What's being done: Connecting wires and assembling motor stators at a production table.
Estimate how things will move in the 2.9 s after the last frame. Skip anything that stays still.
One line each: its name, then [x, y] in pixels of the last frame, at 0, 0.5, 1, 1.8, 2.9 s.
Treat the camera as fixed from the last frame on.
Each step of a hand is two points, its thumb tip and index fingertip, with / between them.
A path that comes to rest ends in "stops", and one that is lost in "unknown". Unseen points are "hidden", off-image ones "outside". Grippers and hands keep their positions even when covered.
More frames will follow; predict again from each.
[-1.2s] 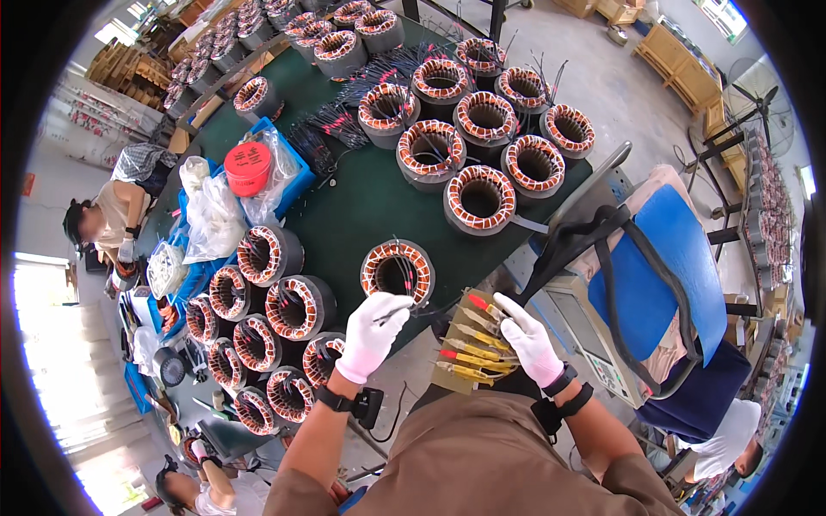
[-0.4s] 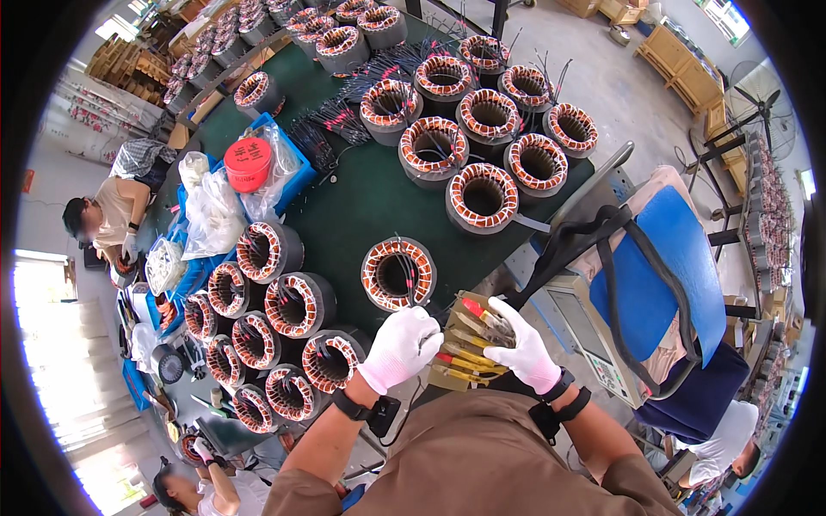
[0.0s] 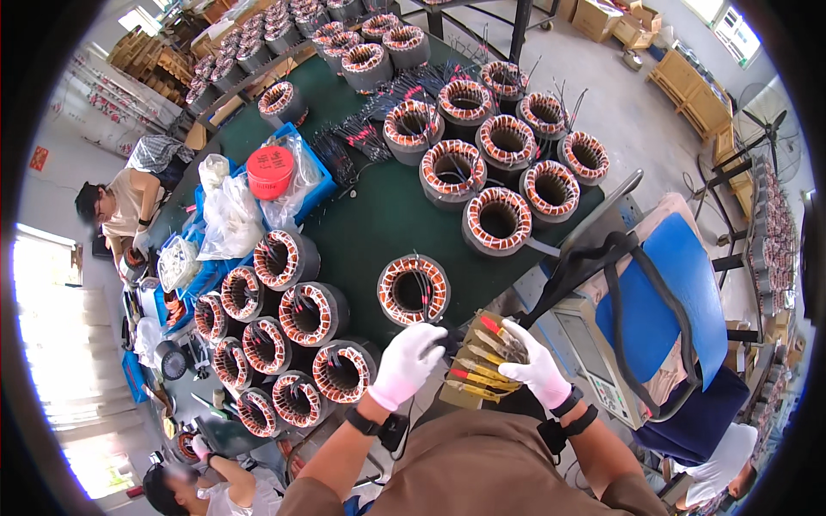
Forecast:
yellowish test board with alligator clips: [485, 360] [480, 346] [481, 342] [484, 352] [480, 362]
left hand: [437, 349]/[438, 336] [458, 383]/[461, 366] [460, 380]/[463, 362] [439, 362]/[440, 354] [426, 387]/[437, 369]
right hand: [498, 371]/[501, 324] [502, 362]/[509, 326] [493, 369]/[474, 355] [487, 384]/[478, 359] [493, 378]/[482, 348]

